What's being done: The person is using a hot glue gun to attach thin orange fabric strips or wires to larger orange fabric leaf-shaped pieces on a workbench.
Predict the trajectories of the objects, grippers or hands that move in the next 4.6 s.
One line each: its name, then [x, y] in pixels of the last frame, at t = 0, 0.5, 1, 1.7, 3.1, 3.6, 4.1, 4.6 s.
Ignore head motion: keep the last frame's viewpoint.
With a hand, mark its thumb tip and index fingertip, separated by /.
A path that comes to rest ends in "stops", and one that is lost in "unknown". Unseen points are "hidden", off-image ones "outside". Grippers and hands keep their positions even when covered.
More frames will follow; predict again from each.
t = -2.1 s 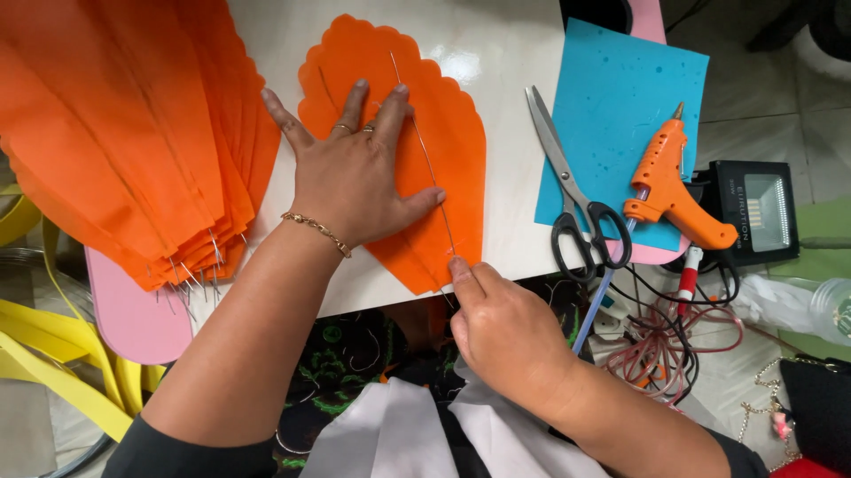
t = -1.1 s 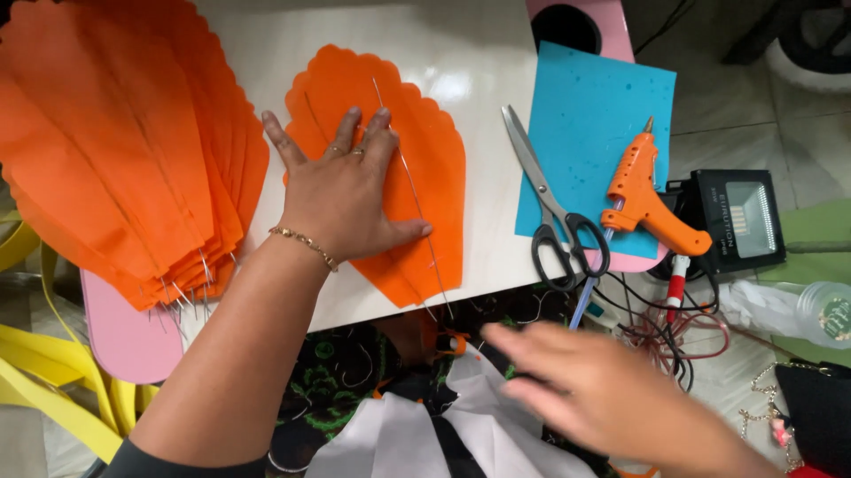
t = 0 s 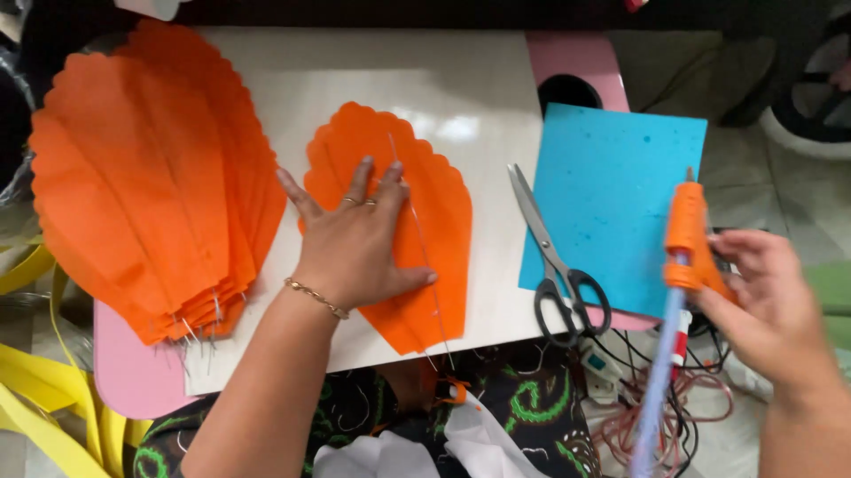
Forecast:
orange hot glue gun: [689, 246] [755, 160] [459, 103] [435, 108] [437, 110] [441, 117] [438, 112] [437, 109]
right hand: [695, 293]/[721, 241] [789, 182]/[709, 167] [475, 112]/[484, 159] [447, 115]/[458, 150] [447, 121]/[474, 151] [453, 130]/[488, 155] [448, 127]/[495, 156] [449, 124]/[486, 150]

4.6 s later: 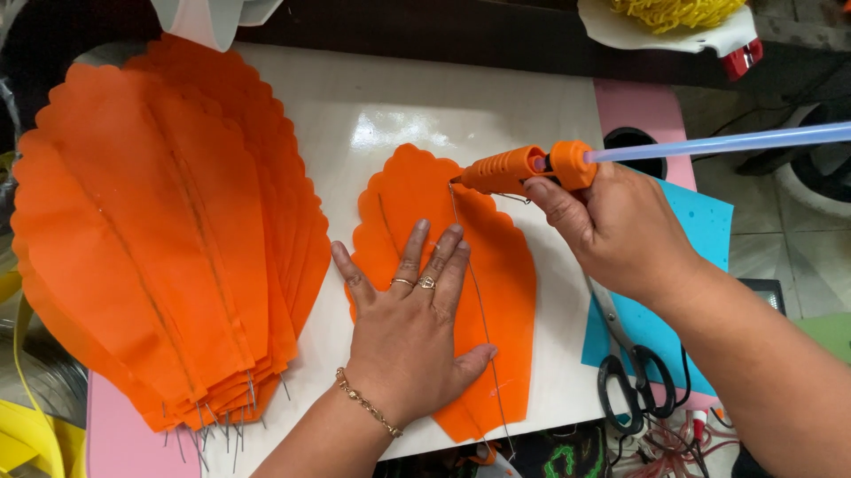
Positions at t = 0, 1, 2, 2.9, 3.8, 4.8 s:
orange hot glue gun: [524, 170] [530, 203] [530, 206] [551, 213] [714, 325] [624, 243]
right hand: [536, 188]/[570, 218] [542, 222]/[577, 245] [543, 226]/[573, 243] [561, 242]/[567, 205] [741, 355]/[742, 334] [644, 290]/[632, 280]

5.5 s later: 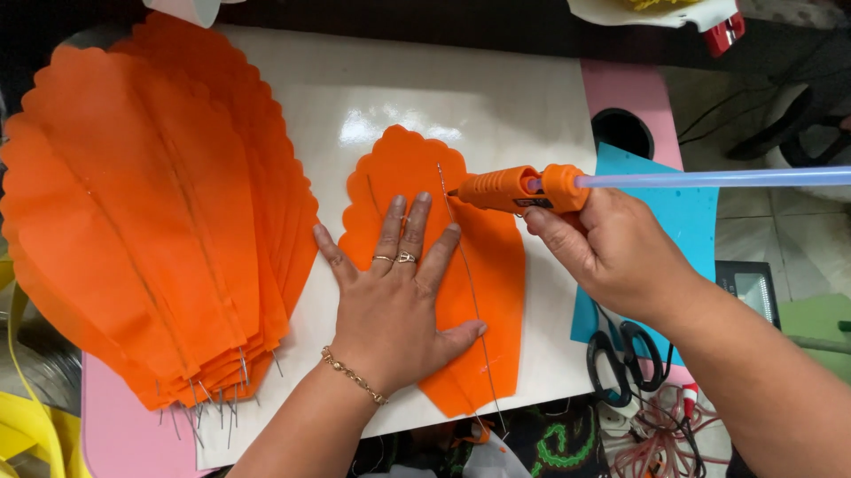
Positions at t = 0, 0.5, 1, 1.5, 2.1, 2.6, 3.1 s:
orange hot glue gun: [521, 190] [518, 190] [518, 194] [520, 199] [516, 186] [523, 207] [532, 218]
right hand: [539, 219]/[541, 221] [535, 221]/[543, 214] [537, 223]/[551, 221] [537, 231]/[554, 222] [533, 216]/[553, 211] [539, 237]/[549, 224] [549, 251]/[551, 222]

